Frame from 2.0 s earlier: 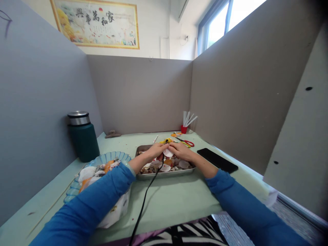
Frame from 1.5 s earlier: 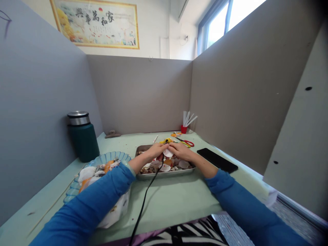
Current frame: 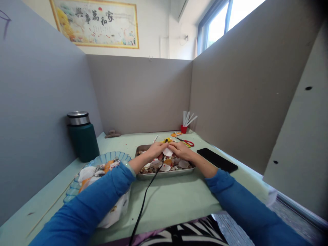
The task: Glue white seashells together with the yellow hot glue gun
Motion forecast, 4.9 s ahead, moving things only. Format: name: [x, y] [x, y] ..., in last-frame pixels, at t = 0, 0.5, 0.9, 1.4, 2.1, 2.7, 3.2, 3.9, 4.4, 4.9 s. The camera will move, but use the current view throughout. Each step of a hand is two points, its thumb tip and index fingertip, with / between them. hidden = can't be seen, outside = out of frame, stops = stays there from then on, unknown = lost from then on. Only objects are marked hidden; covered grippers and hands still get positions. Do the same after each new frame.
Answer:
left hand: [170, 143]/[166, 153] [169, 144]/[165, 153] [170, 143]/[166, 153] [170, 143]/[166, 152] [169, 142]/[166, 150] [168, 144]/[171, 141] [167, 145]/[172, 142] [168, 144]/[172, 142] [169, 143]/[168, 142] [170, 142]/[169, 143]
right hand: [168, 146]/[170, 151] [168, 146]/[170, 152] [168, 146]/[169, 151] [169, 145]/[169, 150] [169, 143]/[170, 150] [170, 143]/[169, 149] [170, 144]/[168, 149] [169, 143]/[168, 149] [169, 144]/[169, 143] [169, 143]/[170, 143]

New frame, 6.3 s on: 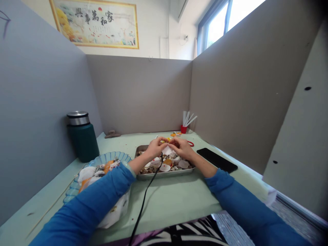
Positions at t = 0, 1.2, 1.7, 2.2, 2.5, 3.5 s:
left hand: [168, 144]/[168, 142] [168, 144]/[170, 141] [169, 143]/[166, 149] [170, 142]/[165, 149] [172, 143]/[167, 151] [173, 145]/[171, 152]
right hand: [169, 145]/[170, 145] [168, 145]/[168, 149] [169, 143]/[172, 148] [171, 141]/[172, 149] [171, 142]/[170, 150] [171, 141]/[170, 153]

